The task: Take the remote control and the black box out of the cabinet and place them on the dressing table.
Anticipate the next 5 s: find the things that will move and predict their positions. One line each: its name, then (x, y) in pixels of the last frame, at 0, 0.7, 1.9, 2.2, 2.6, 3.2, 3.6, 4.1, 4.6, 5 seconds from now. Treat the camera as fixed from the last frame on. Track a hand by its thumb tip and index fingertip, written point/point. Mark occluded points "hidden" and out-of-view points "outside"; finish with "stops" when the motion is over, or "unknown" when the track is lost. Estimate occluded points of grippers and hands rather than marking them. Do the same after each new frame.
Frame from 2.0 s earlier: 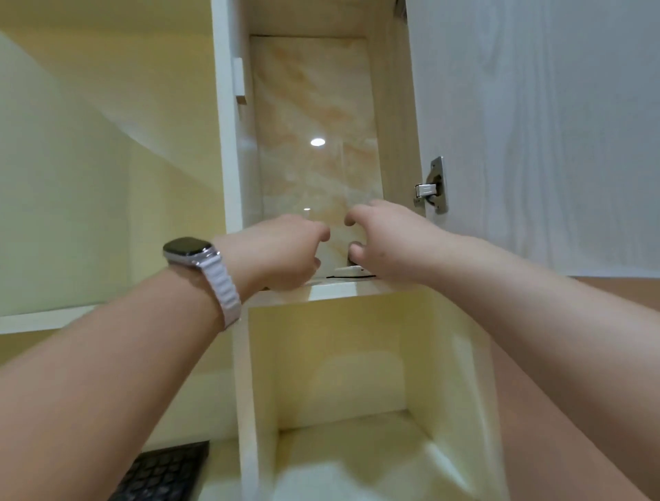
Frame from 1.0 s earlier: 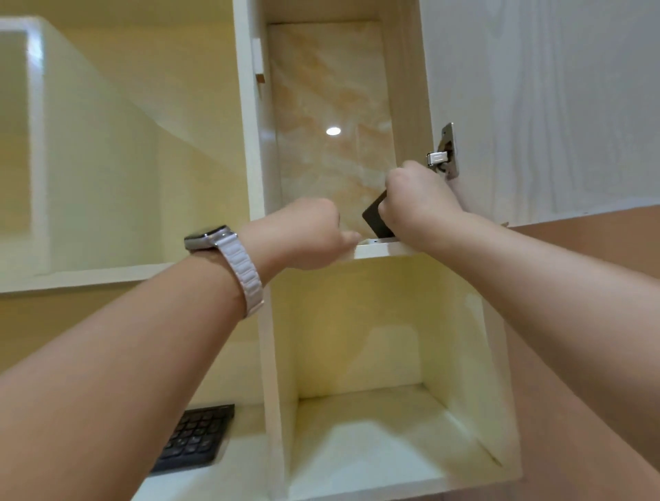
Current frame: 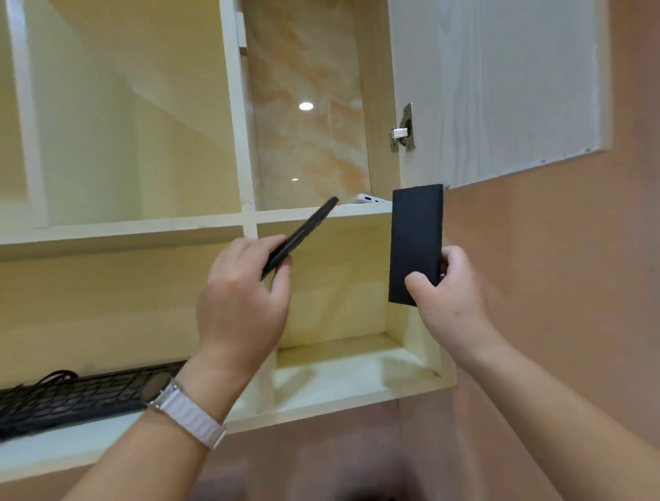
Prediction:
slim black remote with colored buttons: (297, 239) (355, 432) hidden hidden hidden hidden hidden hidden hidden hidden
flat black box: (416, 245) (459, 463) hidden hidden hidden hidden hidden hidden hidden hidden
left hand: (283, 258)/(285, 238) (339, 458)/(331, 439) unknown
right hand: (414, 273)/(420, 260) (449, 492)/(457, 475) unknown

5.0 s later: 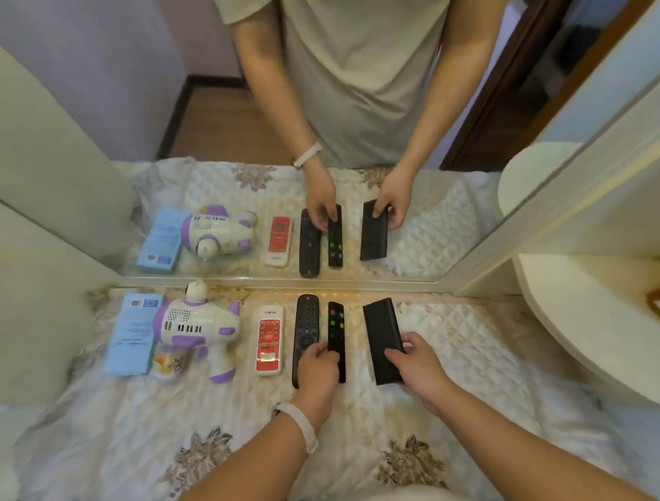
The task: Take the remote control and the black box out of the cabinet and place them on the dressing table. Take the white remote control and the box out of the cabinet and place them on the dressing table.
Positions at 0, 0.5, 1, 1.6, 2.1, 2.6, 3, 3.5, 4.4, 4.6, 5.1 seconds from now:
left hand: (334, 354)/(333, 343) (344, 355)/(343, 337) (340, 356)/(335, 336) outside/(296, 483) outside unknown
right hand: (387, 350)/(390, 345) (383, 346)/(386, 340) (383, 340)/(383, 325) (361, 486)/(344, 445) outside unknown

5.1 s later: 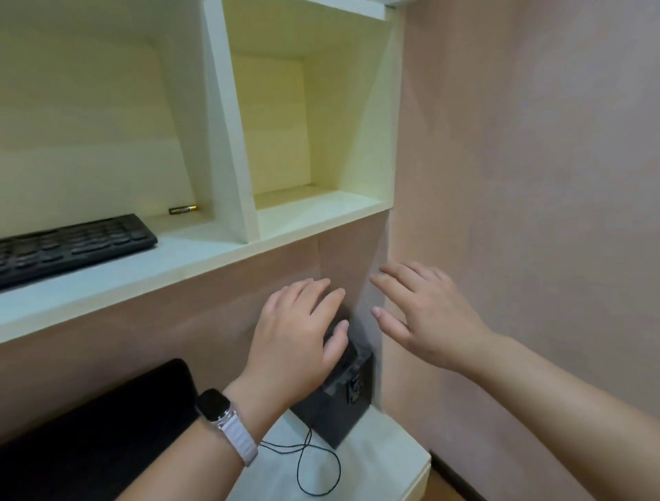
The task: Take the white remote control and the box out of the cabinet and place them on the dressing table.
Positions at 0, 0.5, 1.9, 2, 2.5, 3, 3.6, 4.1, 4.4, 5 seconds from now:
flat white box: hidden outside (332, 8) outside outside outside outside outside (382, 74) (426, 286)
white remote with orange-red face: hidden hidden hidden hidden outside (277, 9) outside (420, 52) (433, 153) (512, 309)
left hand: (338, 323)/(334, 295) (353, 127)/(341, 97) (331, 15)/(318, 11) (323, 8)/outside outside outside outside outside (376, 98)/(368, 95) (422, 296)/(412, 288)
right hand: (377, 308)/(378, 280) (377, 119)/(379, 92) (344, 45)/(340, 10) (345, 43)/(341, 9) outside/(341, 2) outside/(296, 11) outside (401, 71)/(386, 61) (420, 155)/(409, 146) (503, 312)/(488, 301)

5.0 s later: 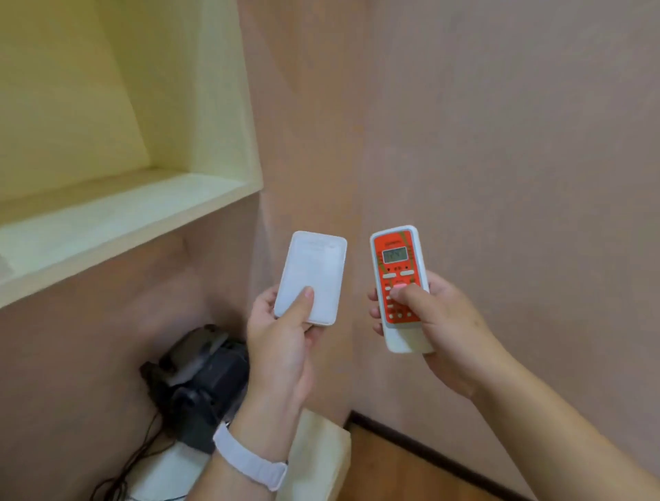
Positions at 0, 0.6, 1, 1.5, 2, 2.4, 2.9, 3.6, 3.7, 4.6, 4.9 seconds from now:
flat white box: (310, 278) (526, 440) outside hidden hidden hidden hidden hidden hidden hidden hidden
white remote with orange-red face: (402, 289) outside hidden hidden hidden hidden hidden hidden hidden hidden hidden
left hand: (308, 290)/(296, 281) (535, 472)/(516, 427) outside unknown
right hand: (395, 292)/(378, 283) outside unknown

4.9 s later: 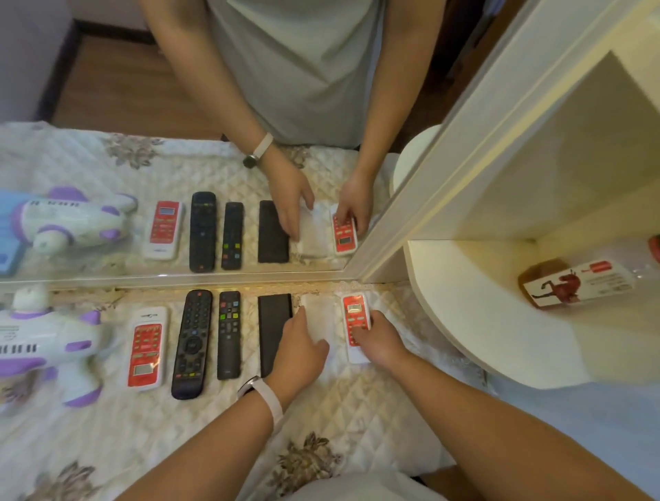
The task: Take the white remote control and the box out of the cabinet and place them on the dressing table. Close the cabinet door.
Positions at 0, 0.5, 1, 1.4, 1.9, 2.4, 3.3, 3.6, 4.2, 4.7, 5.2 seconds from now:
left hand: (322, 340)/(308, 305) (323, 369)/(317, 337) (301, 499)/(275, 462) outside unknown
right hand: (354, 326)/(358, 322) (370, 350)/(372, 340) (342, 450)/(326, 407) outside unknown

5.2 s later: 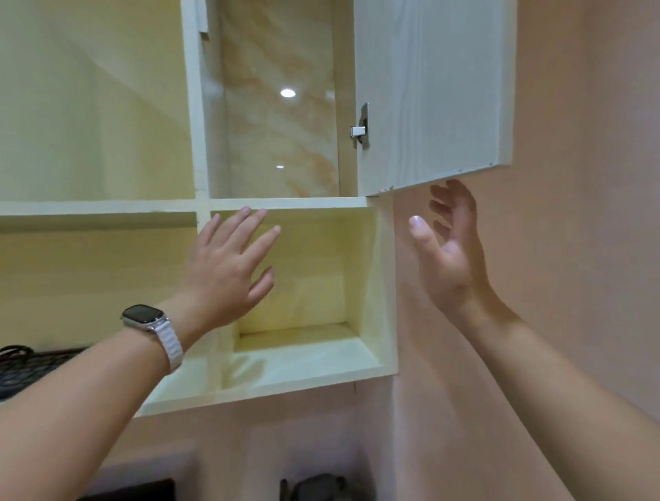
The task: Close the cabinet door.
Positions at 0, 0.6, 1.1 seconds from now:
pale wood-grain cabinet door: (433, 83) (396, 97) (291, 126)
left hand: (270, 268)/(270, 231) (254, 269)/(263, 232) (259, 264)/(264, 233)
right hand: (416, 219)/(439, 179) (355, 210)/(384, 167) (286, 221)/(300, 170)

